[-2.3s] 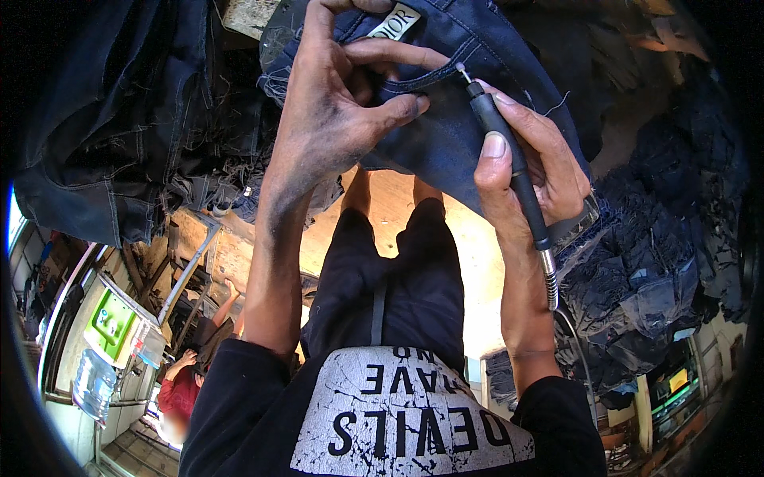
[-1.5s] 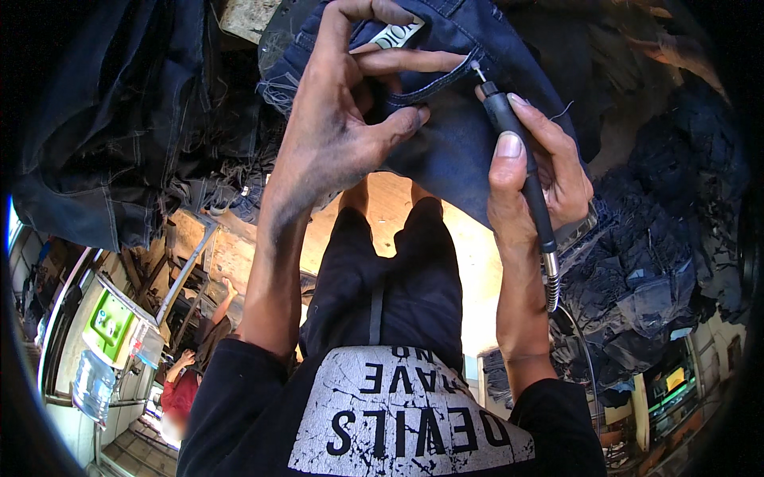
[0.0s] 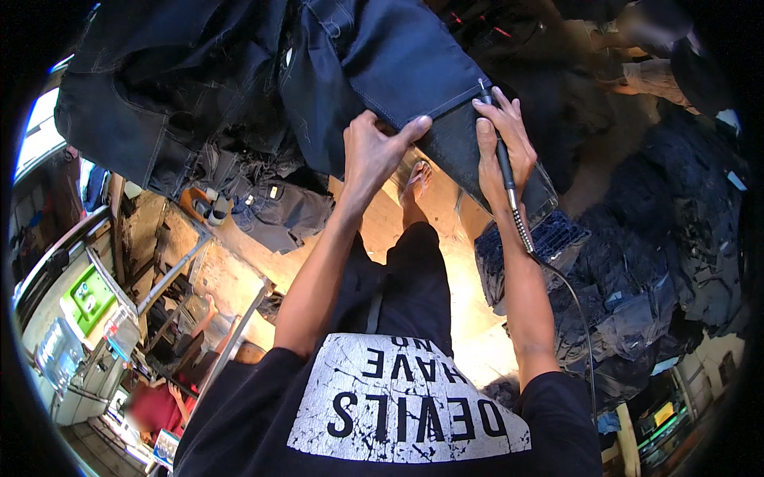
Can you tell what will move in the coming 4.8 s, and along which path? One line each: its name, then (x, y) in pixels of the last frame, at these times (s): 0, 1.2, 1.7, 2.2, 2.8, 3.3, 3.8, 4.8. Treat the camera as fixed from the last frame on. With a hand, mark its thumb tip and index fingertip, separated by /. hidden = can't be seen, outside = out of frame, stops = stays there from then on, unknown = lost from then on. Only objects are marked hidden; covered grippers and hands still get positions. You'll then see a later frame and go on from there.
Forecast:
black rotary grinder handpiece: (503, 157) (462, 181) (465, 179) (468, 176) (471, 172) (476, 172) (479, 167) (489, 163)
dark denim shorts: (382, 60) (392, 102) (394, 103) (398, 101) stops
left hand: (418, 123)/(398, 133) (407, 138)/(405, 142) (404, 140)/(403, 142) (401, 143)/(400, 146) stops
right hand: (479, 119)/(480, 106) (446, 165)/(443, 144) (453, 162)/(450, 142) (458, 160)/(456, 137) (463, 160)/(461, 136) (468, 158)/(467, 136) (472, 154)/(473, 131) (481, 148)/(485, 126)

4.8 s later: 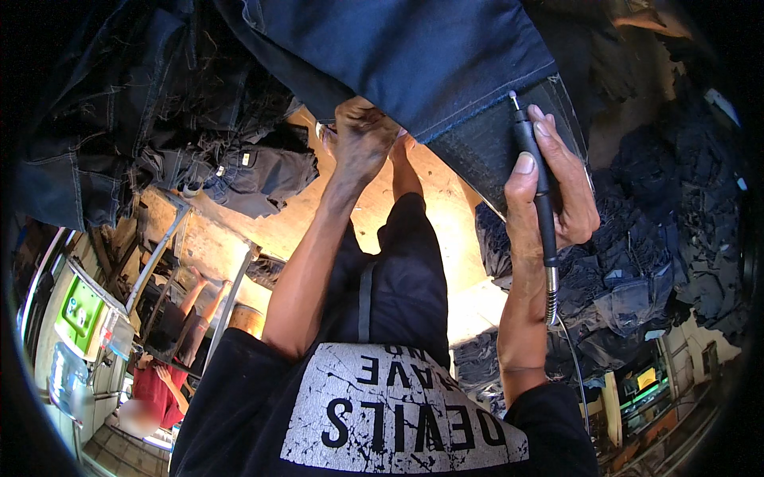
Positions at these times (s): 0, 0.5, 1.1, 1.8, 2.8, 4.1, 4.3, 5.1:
black rotary grinder handpiece: (537, 179) (595, 146) (598, 217) (509, 171) (560, 157) (417, 117) (420, 115) (425, 100)
dark denim shorts: (400, 54) outside (474, 103) (422, 13) (430, 34) (402, 6) stops
left hand: (397, 118)/(392, 111) (319, 192)/(313, 157) (393, 59)/outside outside (426, 36)/outside (346, 78)/(284, 6) (347, 78)/(281, 9) (358, 78)/(276, 13)
right hand: (527, 152)/(538, 120) (567, 75)/(582, 66) (585, 178)/(601, 178) (482, 137)/(491, 126) (504, 123)/(547, 97) (380, 93)/(374, 54) (380, 91)/(377, 54) (392, 80)/(391, 39)

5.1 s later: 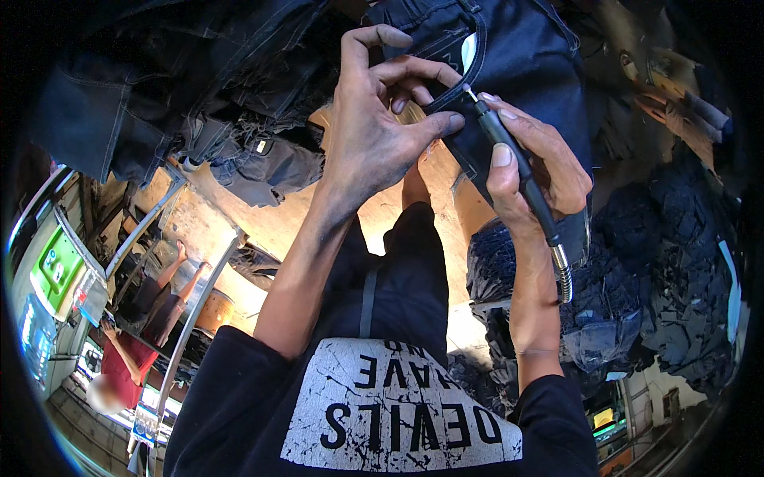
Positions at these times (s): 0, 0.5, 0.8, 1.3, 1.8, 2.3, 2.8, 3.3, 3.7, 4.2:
black rotary grinder handpiece: (516, 167) (522, 161) (525, 157) (530, 150) (530, 163) (549, 245) (543, 242) (531, 241) (539, 239) (546, 238)
dark denim shorts: (513, 81) (519, 78) (518, 77) (521, 74) (519, 82) (501, 62) (500, 84) (509, 116) (506, 118) (498, 116)
left hand: (455, 123)/(410, 40) (458, 124)/(413, 44) (458, 126)/(411, 46) (466, 128)/(417, 45) (465, 125)/(420, 47) (503, 113)/(399, 49) (486, 178)/(454, 162) (486, 184)/(465, 138) (482, 182)/(462, 137) (473, 179)/(455, 139)
right hand: (497, 144)/(504, 112) (506, 139)/(515, 108) (514, 138)/(519, 107) (518, 132)/(522, 100) (520, 141)/(522, 109) (554, 207)/(559, 187) (534, 219)/(541, 199) (523, 223)/(525, 202) (530, 221)/(534, 199) (539, 218)/(543, 194)

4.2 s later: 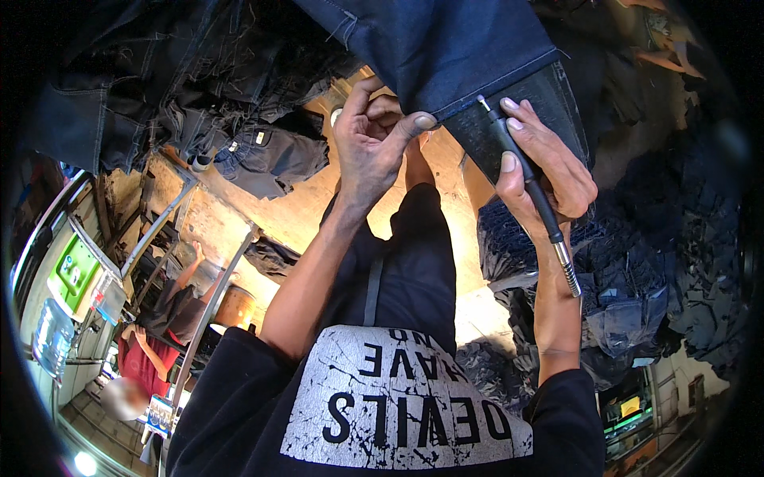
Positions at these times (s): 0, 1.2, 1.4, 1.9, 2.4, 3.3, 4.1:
black rotary grinder handpiece: (525, 174) (513, 173) (515, 173) (523, 170) (532, 166) (542, 160) (614, 167)
dark denim shorts: (442, 45) (443, 47) (442, 49) (442, 50) (443, 50) (437, 54) (425, 16)
left hand: (429, 117)/(402, 80) (426, 104)/(409, 72) (426, 103)/(410, 74) (409, 107)/(414, 94) (414, 98)/(414, 88) (435, 97)/(415, 86) (441, 113)/(418, 74)
right hand: (513, 150)/(510, 119) (498, 159)/(495, 131) (503, 157)/(502, 128) (513, 153)/(511, 124) (517, 151)/(520, 118) (532, 147)/(537, 116) (616, 157)/(606, 120)

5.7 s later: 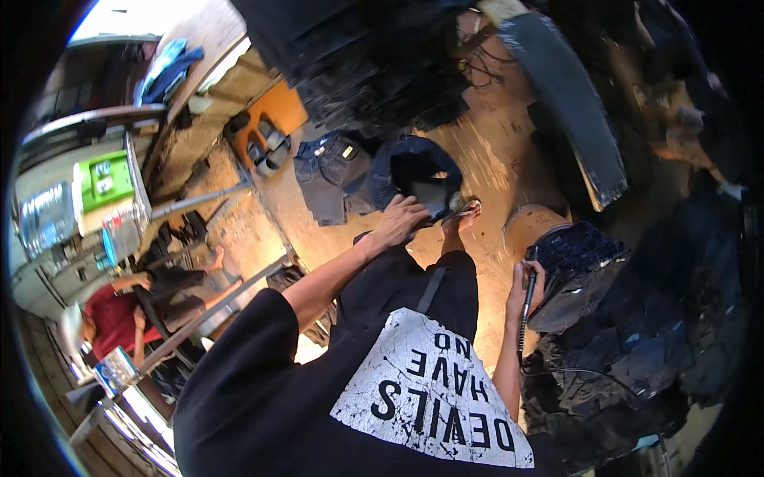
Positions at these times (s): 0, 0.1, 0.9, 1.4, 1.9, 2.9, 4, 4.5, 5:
black rotary grinder handpiece: (529, 292) (526, 283) (538, 323) (591, 298) (579, 165) (599, 123) (553, 66) stops
dark denim shorts: (414, 175) (362, 184) (338, 154) stops
dark denim shorts: (579, 280) (579, 280) (579, 280) (598, 279) (591, 176) (558, 76) (547, 59) stops
left hand: (429, 227)/(434, 212) (369, 226)/(376, 215) (399, 239)/(413, 222) (618, 249)/(635, 241) (585, 92)/(600, 107) (536, 62)/(529, 38) (527, 49)/(514, 17) stops
right hand: (521, 267)/(530, 264) (513, 258)/(521, 255) (544, 299)/(552, 304) (597, 284)/(610, 287) (569, 151)/(595, 150) (596, 109)/(598, 100) (546, 58)/(546, 47) stops

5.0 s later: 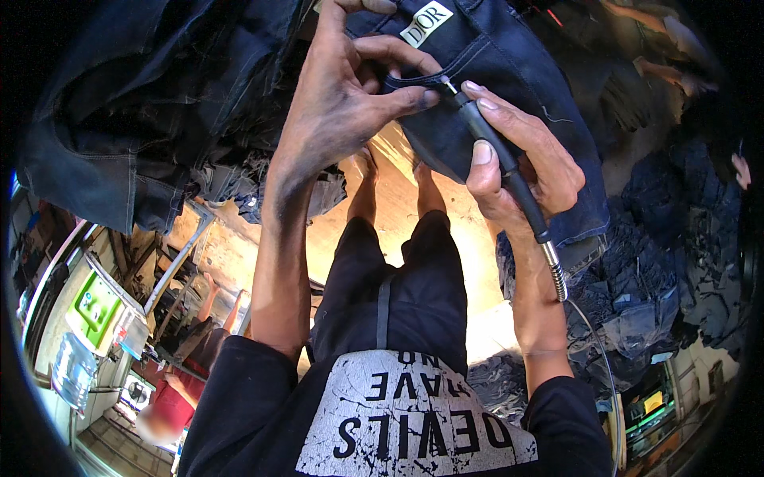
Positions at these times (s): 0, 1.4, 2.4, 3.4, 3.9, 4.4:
black rotary grinder handpiece: (501, 157) (515, 150) (528, 133) (580, 188) (618, 211) (535, 268)
dark denim shorts: (492, 110) (492, 113) (482, 116) (445, 95) (457, 106) (465, 142)
left hand: (439, 93)/(391, 11) (428, 101)/(404, 18) (425, 104)/(419, 34) (497, 212)/(470, 163) (484, 203)/(472, 185) (489, 212)/(482, 197)
right hand: (483, 136)/(484, 99) (496, 124)/(509, 86) (514, 108)/(522, 79) (571, 165)/(572, 141) (619, 194)/(626, 164) (528, 250)/(529, 232)

